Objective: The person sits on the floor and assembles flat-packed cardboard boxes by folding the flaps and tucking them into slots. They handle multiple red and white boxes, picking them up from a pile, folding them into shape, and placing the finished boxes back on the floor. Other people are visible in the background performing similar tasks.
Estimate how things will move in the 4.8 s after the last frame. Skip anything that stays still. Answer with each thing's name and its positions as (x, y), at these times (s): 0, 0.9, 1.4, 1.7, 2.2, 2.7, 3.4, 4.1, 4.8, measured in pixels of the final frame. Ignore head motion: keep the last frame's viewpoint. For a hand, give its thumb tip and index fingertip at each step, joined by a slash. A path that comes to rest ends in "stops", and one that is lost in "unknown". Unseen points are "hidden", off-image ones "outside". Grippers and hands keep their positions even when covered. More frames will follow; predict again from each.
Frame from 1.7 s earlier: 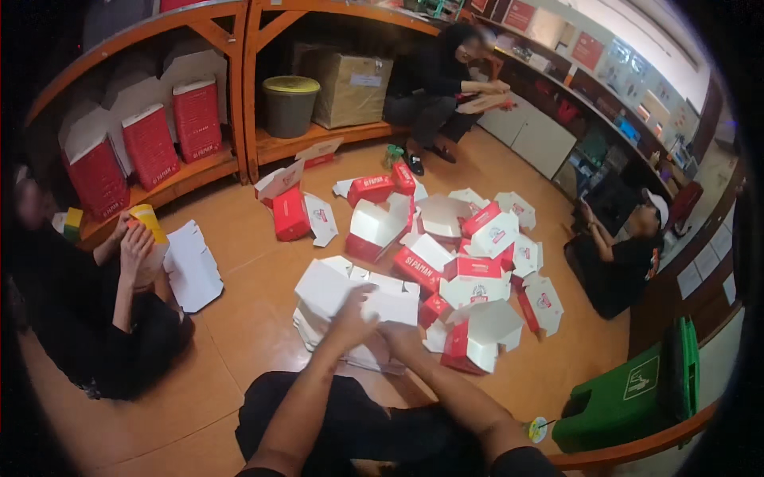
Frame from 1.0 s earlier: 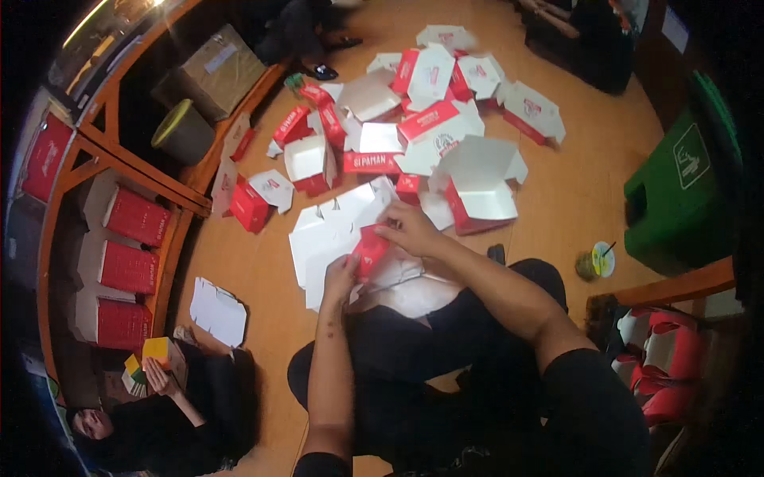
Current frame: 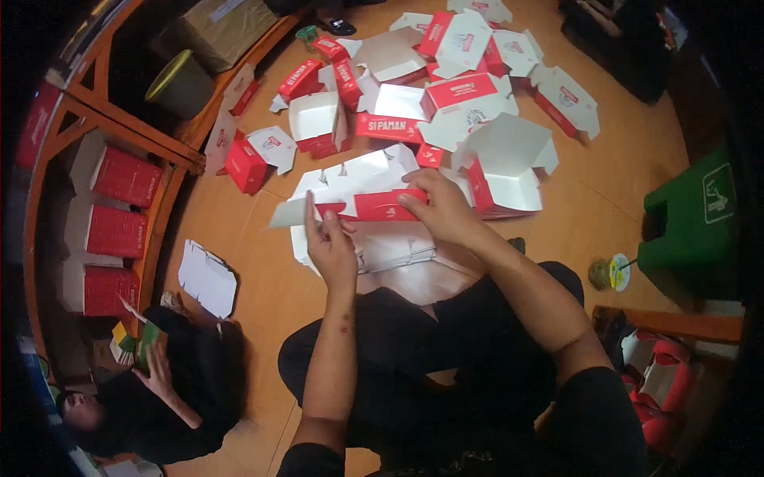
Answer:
red and white cardboard box: (364, 205) (339, 166) (385, 180) (381, 205) (381, 213) (381, 219) (382, 222) (369, 202) (372, 207)
left hand: (336, 213)/(319, 196) (292, 227)/(306, 221) (317, 222)/(299, 200) (357, 231)/(359, 220) (369, 226)/(360, 219) (363, 232)/(356, 249) (364, 234)/(356, 248) (326, 217)/(312, 208) (306, 216)/(323, 207)
right hand: (402, 200)/(409, 186) (406, 185)/(419, 139) (408, 197)/(406, 191) (407, 210)/(412, 207) (404, 219)/(412, 219) (402, 200)/(397, 185) (387, 213)/(391, 201) (403, 197)/(398, 193) (408, 204)/(405, 199)

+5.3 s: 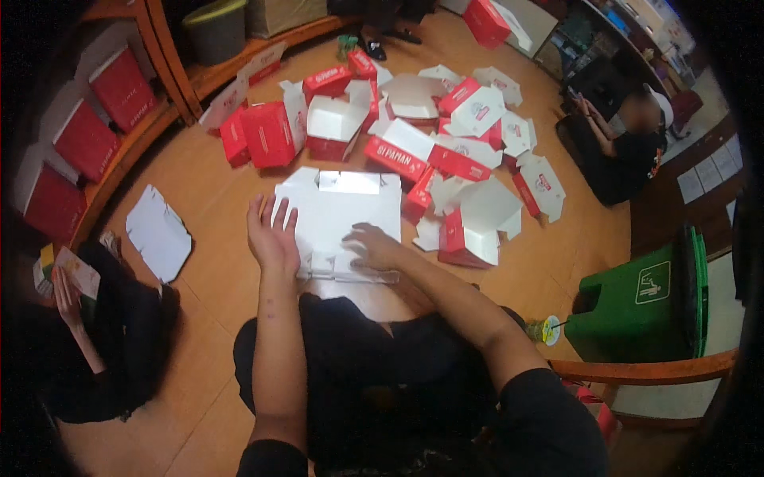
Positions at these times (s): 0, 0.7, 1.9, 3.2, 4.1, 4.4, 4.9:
red and white cardboard box: (338, 224) (337, 213) (347, 237) (367, 219) (392, 189) (377, 232) (384, 237)
left hand: (249, 203)/(260, 195) (292, 208)/(287, 192) (354, 244)/(353, 251) (359, 228)/(350, 218) (297, 210)/(297, 198) (351, 250)/(353, 242) (370, 245)/(363, 239)
right hand: (354, 261)/(344, 235) (339, 245)/(342, 240) (377, 243)/(380, 237) (384, 240)/(386, 227) (419, 225)/(420, 212) (393, 243)/(395, 236) (390, 251)/(396, 251)

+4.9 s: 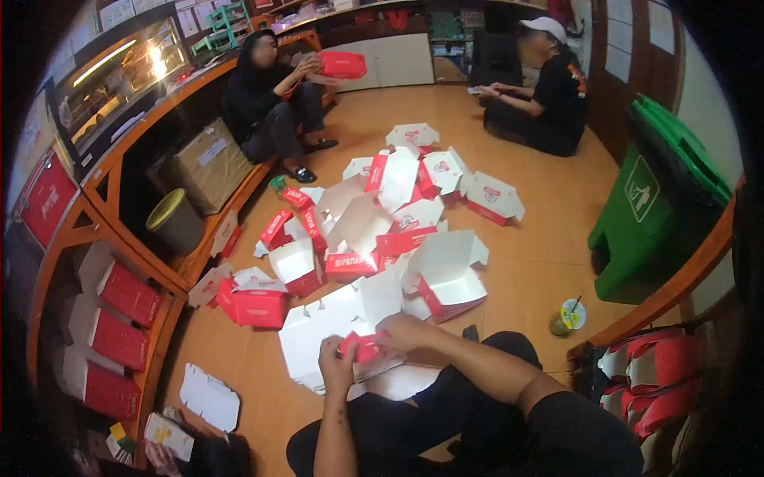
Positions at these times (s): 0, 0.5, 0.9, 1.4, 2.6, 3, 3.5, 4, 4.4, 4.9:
red and white cardboard box: (368, 334) (369, 333) (362, 343) (362, 332) (364, 348) (364, 343) (360, 339) (365, 334) (276, 248) (253, 244)
left hand: (358, 345)/(352, 343) (362, 343)/(355, 333) (357, 347)/(354, 353) (352, 350)/(357, 355) (352, 355)/(353, 362) (359, 350)/(358, 354) (330, 341)/(331, 337) (312, 336)/(325, 334) (257, 355)/(267, 341) (301, 337)/(303, 326)
right hand: (378, 342)/(387, 339) (379, 338)/(383, 335) (373, 327)/(369, 312) (368, 325)/(351, 310) (363, 341)/(366, 330) (367, 339)/(367, 332) (392, 315)/(384, 315) (377, 321)/(376, 311) (336, 268)/(319, 265) (384, 367)/(364, 357)

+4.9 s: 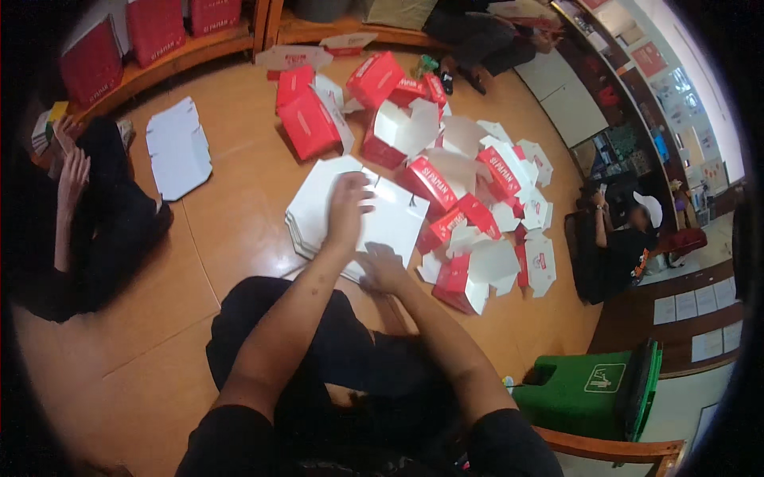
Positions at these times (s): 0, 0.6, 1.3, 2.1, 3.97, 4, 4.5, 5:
red and white cardboard box: (358, 221) (359, 216) (373, 203) (387, 238) (395, 228) (394, 229) (399, 228) (401, 200)
left hand: (371, 197)/(378, 189) (557, 462)/(529, 470) (534, 475)/(521, 470) (381, 258)/(370, 256) (395, 242)/(395, 224) (396, 241)/(395, 224) (395, 233)/(396, 218) (375, 201)/(372, 209)
right hand: (365, 282)/(359, 257) (359, 264)/(351, 251) (381, 246)/(381, 236) (441, 246)/(445, 238) (416, 253)/(417, 244) (417, 253)/(417, 244) (420, 253)/(420, 252) (434, 244)/(456, 225)

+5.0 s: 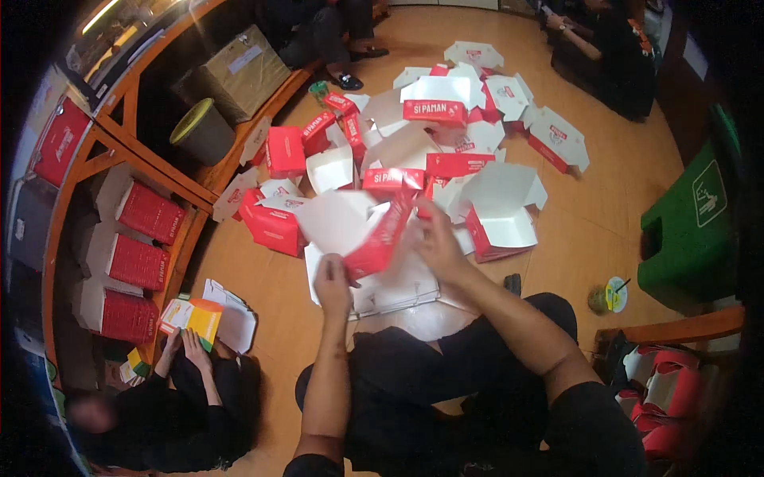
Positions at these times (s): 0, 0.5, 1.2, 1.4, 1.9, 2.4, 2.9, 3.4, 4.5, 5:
red and white cardboard box: (361, 233) (387, 225) (394, 264) (392, 262) (393, 264) (392, 257) (392, 273) (381, 247) (283, 176) (289, 219)
red and white cardboard box: hidden hidden hidden hidden hidden hidden hidden hidden (309, 293) (345, 269)
left hand: (338, 257)/(346, 260) (316, 263)/(307, 245) (382, 272)/(373, 269) (380, 267)/(370, 257) (382, 275)/(377, 287) (375, 272)/(373, 285) (383, 275)/(382, 286) (349, 262)/(333, 253) (298, 290)/(306, 284) outside/(331, 464)
right hand: (407, 244)/(415, 209) (416, 240)/(418, 234) (409, 265)/(417, 265) (407, 264)/(414, 263) (416, 238)/(407, 222) (410, 243)/(411, 232) (401, 258)/(403, 250) (422, 242)/(416, 241) (355, 226)/(343, 213) (392, 305)/(379, 293)

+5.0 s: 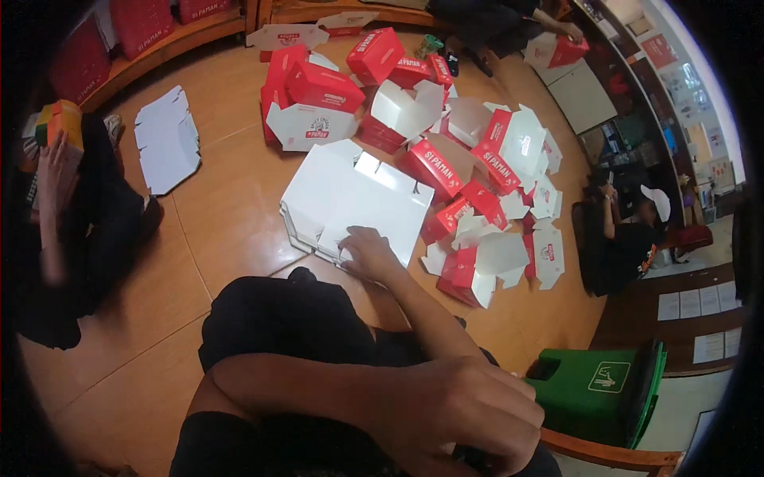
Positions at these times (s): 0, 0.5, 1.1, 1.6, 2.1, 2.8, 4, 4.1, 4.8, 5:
red and white cardboard box: (356, 205) (359, 195) (381, 241) (403, 245) (402, 242) (446, 236) (463, 224) (447, 236) (444, 247) (448, 244)
left hand: outside/(485, 473) (478, 396)/(488, 347) (381, 246)/(372, 248) (373, 240)/(367, 248) (384, 227)/(380, 224) (402, 224)/(398, 200) (380, 230)/(400, 180) (389, 232)/(394, 218) (406, 258)/(412, 237) (408, 248)/(403, 231)
right hand: (349, 266)/(345, 246) (389, 247)/(386, 241) (461, 243)/(439, 245) (416, 245)/(420, 241) (392, 244)/(397, 239) (422, 246)/(426, 250) (435, 250)/(435, 245) (435, 249)/(434, 247) (421, 260)/(422, 258) (421, 258)/(422, 257)

